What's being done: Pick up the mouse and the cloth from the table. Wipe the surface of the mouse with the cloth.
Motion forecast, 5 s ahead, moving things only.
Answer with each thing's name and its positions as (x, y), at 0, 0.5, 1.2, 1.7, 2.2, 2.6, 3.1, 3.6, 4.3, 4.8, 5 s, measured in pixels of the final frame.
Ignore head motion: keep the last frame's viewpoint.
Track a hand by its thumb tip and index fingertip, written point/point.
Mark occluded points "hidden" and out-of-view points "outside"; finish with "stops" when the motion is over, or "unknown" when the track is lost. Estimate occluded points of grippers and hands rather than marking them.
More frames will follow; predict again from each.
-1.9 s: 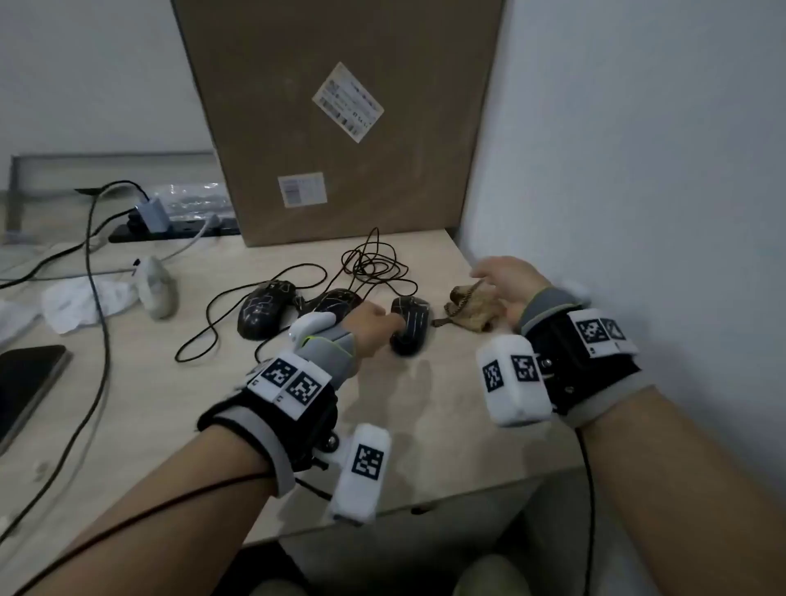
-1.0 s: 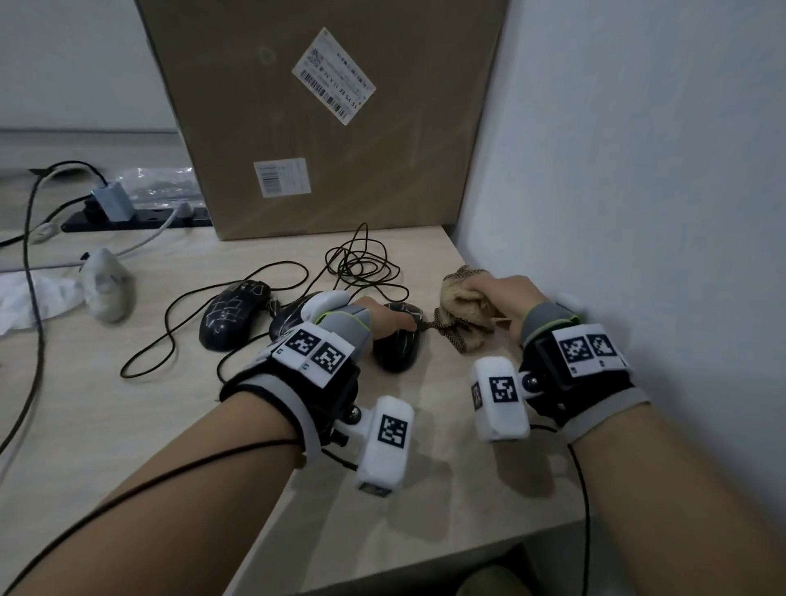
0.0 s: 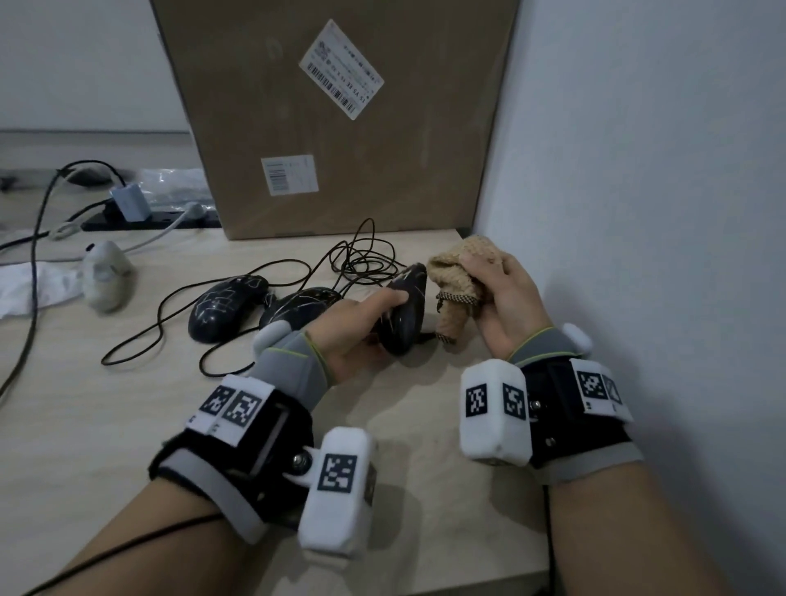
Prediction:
black mouse with crackle pattern: (403, 308) (392, 311) (389, 287) (397, 291) (358, 277) (371, 286) (380, 286) (367, 282) (395, 302) (402, 307) (395, 310)
tan woven cloth: (457, 285) (435, 296) (431, 299) (427, 299) (410, 314) (414, 318) (416, 305) (409, 309) (437, 306) (445, 309) (435, 316)
left hand: (405, 299)/(409, 316) (394, 296)/(399, 305) (387, 278)/(400, 290) (384, 285)/(401, 288) (352, 273)/(374, 280) (372, 275)/(379, 277) (377, 272)/(395, 262) (358, 268)/(382, 270) (387, 282)/(405, 284) (392, 286)/(412, 291) (389, 285)/(412, 292)
right hand: (461, 258)/(468, 250) (428, 284)/(425, 257) (428, 282)/(418, 257) (417, 262)/(415, 247) (400, 301)/(390, 274) (393, 296)/(390, 269) (408, 269)/(399, 254) (387, 298)/(383, 271) (428, 268)/(425, 254) (439, 266)/(437, 257) (412, 280)/(413, 269)

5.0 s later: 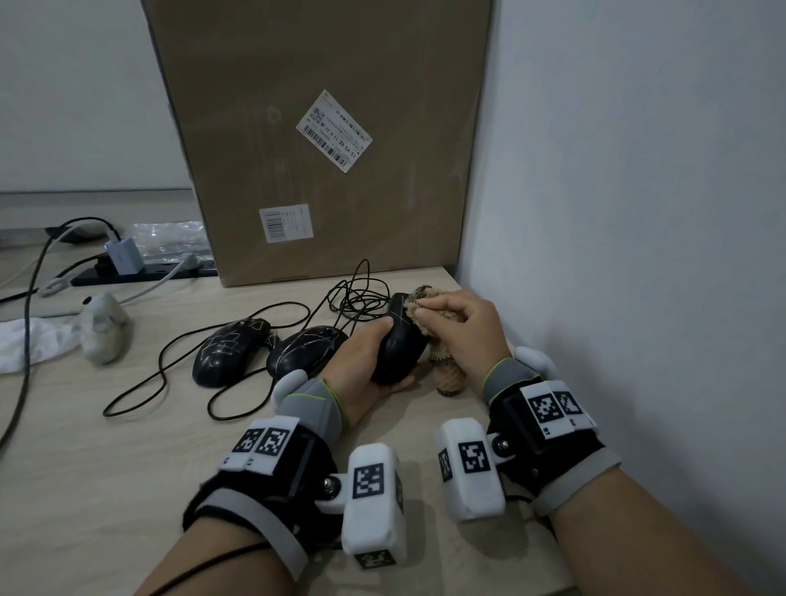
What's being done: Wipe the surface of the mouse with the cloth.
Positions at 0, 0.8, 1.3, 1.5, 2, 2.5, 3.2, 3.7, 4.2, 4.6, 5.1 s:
black mouse with crackle pattern: (400, 340) (410, 340) (413, 342) (401, 341) (405, 339) (414, 343) (416, 344) (399, 347) (381, 324) (364, 306) (391, 309)
tan woven cloth: (441, 343) (452, 338) (455, 339) (442, 344) (447, 339) (456, 340) (456, 339) (426, 335) (408, 330) (400, 339) (436, 330)
left hand: (394, 317)/(416, 323) (400, 320)/(418, 328) (403, 322)/(416, 335) (393, 318)/(416, 327) (395, 319)/(416, 327) (402, 321)/(422, 333) (406, 323)/(423, 335) (391, 318)/(410, 317) (372, 315)/(391, 310) (356, 308)/(382, 307) (379, 309)/(401, 306)
right hand: (415, 311)/(416, 300) (439, 295)/(441, 294) (443, 295)/(446, 296) (414, 309)/(419, 305) (429, 298)/(432, 297) (444, 293)/(448, 297) (439, 293)/(439, 294) (400, 322)/(398, 311) (394, 328)/(385, 307) (381, 347)/(380, 331) (430, 295)/(429, 283)

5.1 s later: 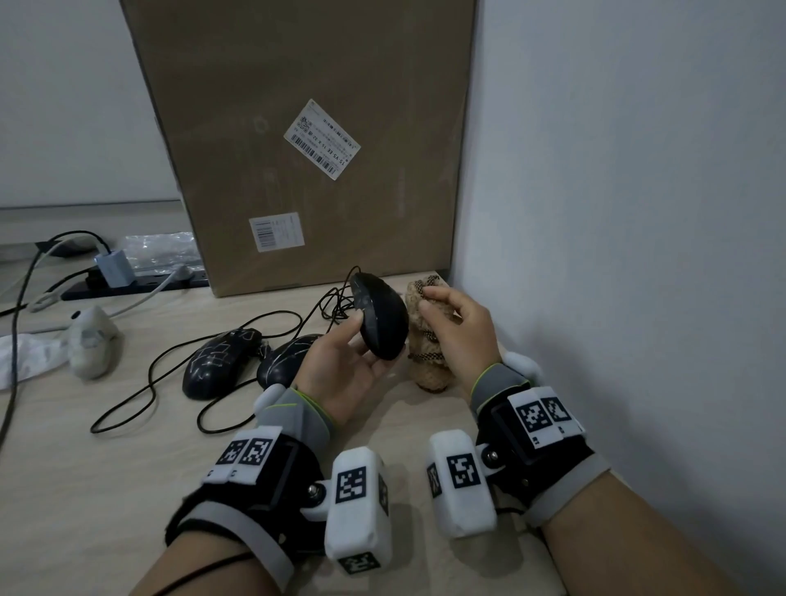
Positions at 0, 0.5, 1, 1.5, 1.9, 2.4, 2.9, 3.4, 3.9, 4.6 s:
black mouse with crackle pattern: (381, 316) (357, 308) (369, 322) (355, 317) (362, 312) (392, 327) (357, 307) (389, 339) (339, 293) (354, 305)
tan woven cloth: (426, 335) (413, 348) (412, 339) (401, 338) (404, 339) (421, 310) (392, 329) (399, 307) (389, 338) (412, 350)
left hand: (369, 316)/(392, 312) (359, 307)/(376, 304) (370, 317)/(379, 311) (360, 314)/(362, 312) (356, 306)/(364, 294) (380, 316)/(393, 306) (350, 309)/(361, 294) (378, 320)/(382, 303) (339, 304)/(354, 291) (353, 302)/(362, 295)
right hand: (420, 301)/(419, 288) (381, 329)/(392, 300) (392, 315)/(388, 298) (383, 333)/(378, 305) (388, 325)/(377, 306) (410, 308)/(401, 284) (386, 339)/(369, 312) (386, 326)/(373, 300) (369, 353)/(368, 301) (386, 321)/(390, 318)

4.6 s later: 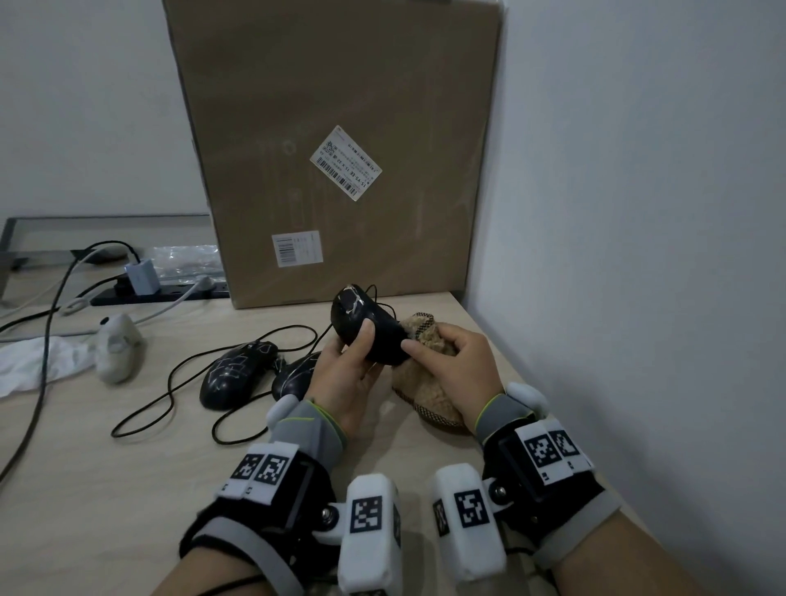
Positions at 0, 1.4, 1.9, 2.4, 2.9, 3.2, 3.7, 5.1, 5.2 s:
black mouse with crackle pattern: (370, 324) (411, 361) (396, 356) (402, 359) (405, 363) (405, 354) (410, 334) (396, 336) (401, 336)
tan woven cloth: (425, 372) (440, 357) (432, 370) (434, 366) (437, 362) (442, 364) (440, 354) stops
left hand: (369, 321)/(378, 315) (410, 354)/(416, 327) (398, 343)/(407, 327) (401, 348)/(412, 335) (403, 350)/(415, 338) (400, 344)/(408, 330) (383, 328)/(411, 324) (382, 329)/(395, 327) (386, 330)/(400, 330)
right hand: (401, 341)/(405, 339) (419, 318)/(416, 347) (417, 335)/(421, 357) (426, 333)/(419, 350) (426, 329)/(425, 343) (440, 314)/(456, 346) (396, 357)/(430, 307) (384, 365)/(421, 310) (393, 362)/(428, 306)

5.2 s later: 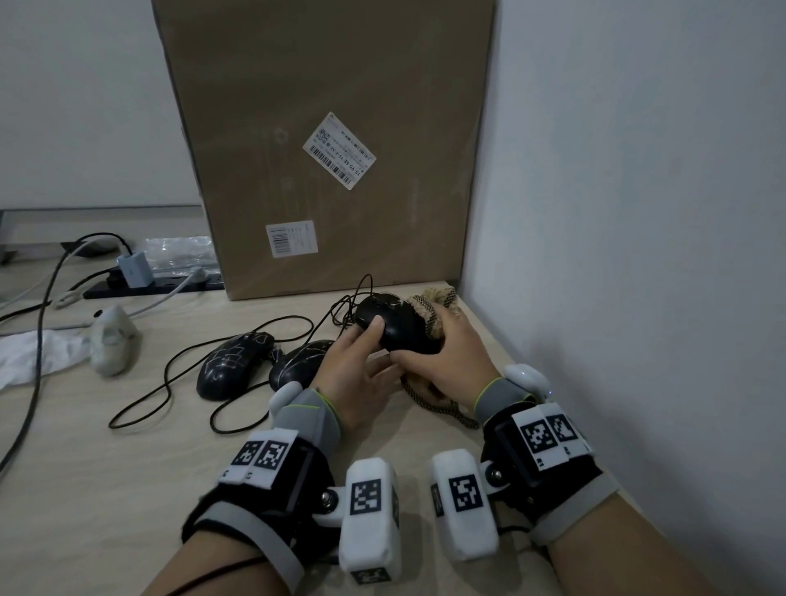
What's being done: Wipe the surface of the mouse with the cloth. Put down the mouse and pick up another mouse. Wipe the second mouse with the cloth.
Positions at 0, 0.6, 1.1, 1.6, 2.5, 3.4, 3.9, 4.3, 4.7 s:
black mouse with crackle pattern: (397, 323) (453, 337) (450, 334) (449, 348) hidden hidden hidden hidden hidden
black wired mouse with crackle pattern: (302, 365) (319, 359) (316, 361) (316, 360) (364, 329) (374, 328) (358, 329) (387, 335) (390, 336)
tan woven cloth: (434, 339) (484, 347) (479, 350) (495, 330) (434, 336) (415, 347) (412, 350) (424, 347) (426, 345)
left hand: (382, 318)/(396, 318) (316, 332)/(318, 316) (326, 350)/(311, 340) (329, 354)/(306, 342) (377, 321)/(368, 324) (366, 327)/(395, 331) (355, 318)/(377, 326) (384, 328)/(388, 316) (387, 329)/(389, 312)
right hand: (390, 350)/(424, 294) (447, 346)/(467, 335) (431, 345)/(467, 335) (487, 297)/(495, 307) (438, 282)/(419, 290) (406, 347)/(381, 319) (408, 354)/(377, 328) (424, 338)/(398, 302) (427, 335)/(401, 298)

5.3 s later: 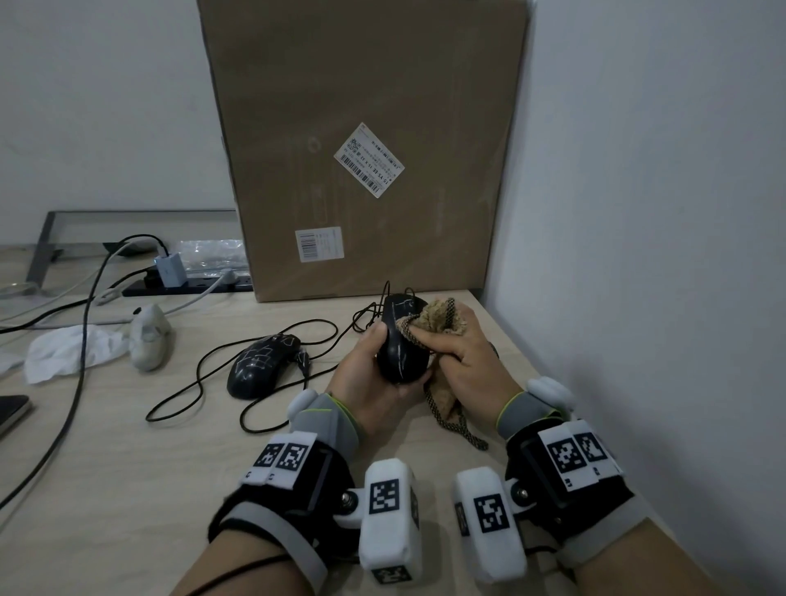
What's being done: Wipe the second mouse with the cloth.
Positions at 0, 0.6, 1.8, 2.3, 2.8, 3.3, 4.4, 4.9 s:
black wired mouse with crackle pattern: (403, 338) (406, 343) (415, 349) stops
tan woven cloth: (438, 344) (448, 342) (463, 328) (457, 329) (462, 324) (463, 323) stops
left hand: (385, 325)/(406, 318) (394, 329)/(411, 323) stops
right hand: (443, 355)/(405, 327) (451, 346)/(417, 320) (456, 336)/(431, 310) (452, 335)/(427, 310) (455, 331)/(434, 305) (457, 331)/(436, 303) stops

